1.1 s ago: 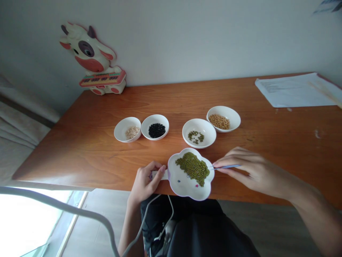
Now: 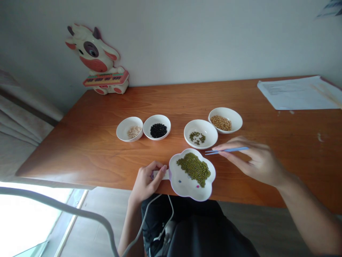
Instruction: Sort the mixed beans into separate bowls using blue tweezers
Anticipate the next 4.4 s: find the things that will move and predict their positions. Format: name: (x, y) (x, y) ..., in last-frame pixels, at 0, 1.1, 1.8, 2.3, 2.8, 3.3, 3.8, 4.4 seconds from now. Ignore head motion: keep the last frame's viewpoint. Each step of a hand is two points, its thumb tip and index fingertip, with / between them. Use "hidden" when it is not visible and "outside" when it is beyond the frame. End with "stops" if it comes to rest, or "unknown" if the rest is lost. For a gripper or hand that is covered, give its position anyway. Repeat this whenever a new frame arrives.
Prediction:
blue tweezers: (227, 151) (227, 152) (221, 165) (216, 164) (226, 139) (222, 165) (217, 167) (221, 138)
right hand: (222, 154)/(216, 151) (222, 154)/(216, 152) (220, 168)/(212, 165) (215, 165)/(210, 166) (221, 142)/(215, 138) (220, 168)/(212, 165) (216, 167)/(210, 168) (218, 142)/(212, 136)

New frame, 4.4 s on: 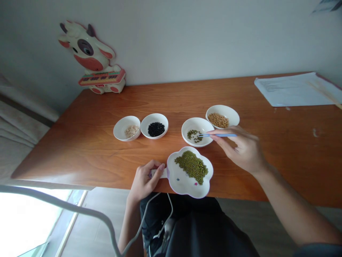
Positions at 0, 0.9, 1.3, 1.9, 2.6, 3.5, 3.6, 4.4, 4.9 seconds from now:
blue tweezers: (217, 136) (215, 166) (222, 148) (217, 158) (215, 161) (214, 164) stops
right hand: (215, 139)/(209, 134) (213, 167)/(208, 167) (218, 151)/(212, 149) (214, 160)/(206, 157) (213, 162)/(207, 161) (213, 165)/(208, 165) (213, 165)/(208, 165) (213, 168)/(207, 167) (215, 167)/(209, 166)

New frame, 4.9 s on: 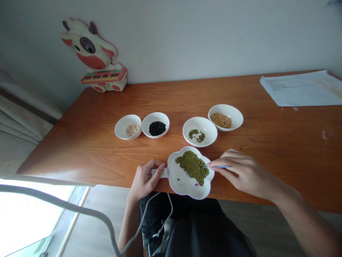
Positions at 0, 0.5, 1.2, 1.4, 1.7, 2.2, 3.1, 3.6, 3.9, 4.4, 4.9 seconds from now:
blue tweezers: (217, 167) (229, 139) (219, 169) (218, 168) (223, 164) (220, 171) stops
right hand: (216, 168)/(210, 167) (223, 144)/(219, 137) (219, 170)/(212, 170) (217, 169)/(211, 169) (222, 166)/(217, 165) (219, 171)/(212, 172) (217, 172)/(210, 174) (218, 172)/(212, 171) (216, 173)/(211, 174) (216, 173)/(211, 173) (219, 173)/(213, 172)

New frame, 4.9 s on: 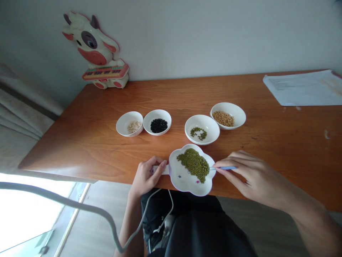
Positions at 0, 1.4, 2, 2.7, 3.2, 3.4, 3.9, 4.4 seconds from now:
blue tweezers: (223, 168) (240, 138) (221, 170) (215, 166) (215, 167) (221, 168) (214, 164) (212, 166)
right hand: (221, 170)/(215, 169) (232, 142)/(228, 134) (214, 168)/(210, 161) (212, 166)/(205, 159) (211, 166)/(206, 160) (214, 164)/(209, 159) (211, 165)/(204, 159) (212, 166)/(204, 162)

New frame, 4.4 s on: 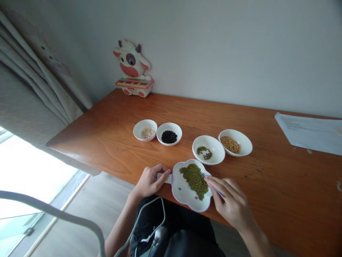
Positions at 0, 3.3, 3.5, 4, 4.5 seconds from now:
blue tweezers: (213, 186) (249, 214) (250, 214) stops
left hand: (169, 172)/(167, 178) (166, 179)/(167, 178) (167, 179)/(169, 178) (169, 178)/(168, 177) (170, 174)/(170, 171)
right hand: (212, 187)/(205, 180) (244, 212)/(241, 207) stops

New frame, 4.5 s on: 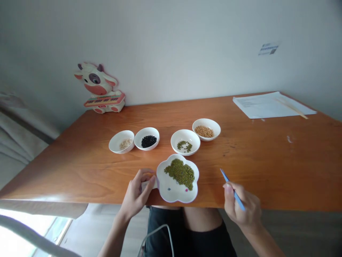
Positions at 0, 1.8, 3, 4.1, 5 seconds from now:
blue tweezers: (232, 189) (255, 192) (237, 186) (197, 173) (197, 172)
left hand: (154, 177)/(154, 175) (169, 177)/(158, 170) (169, 178)/(156, 172) stops
right hand: (227, 186)/(224, 184) (246, 182)/(236, 190) (228, 178)/(228, 171) (191, 171)/(192, 167) (191, 171)/(193, 168)

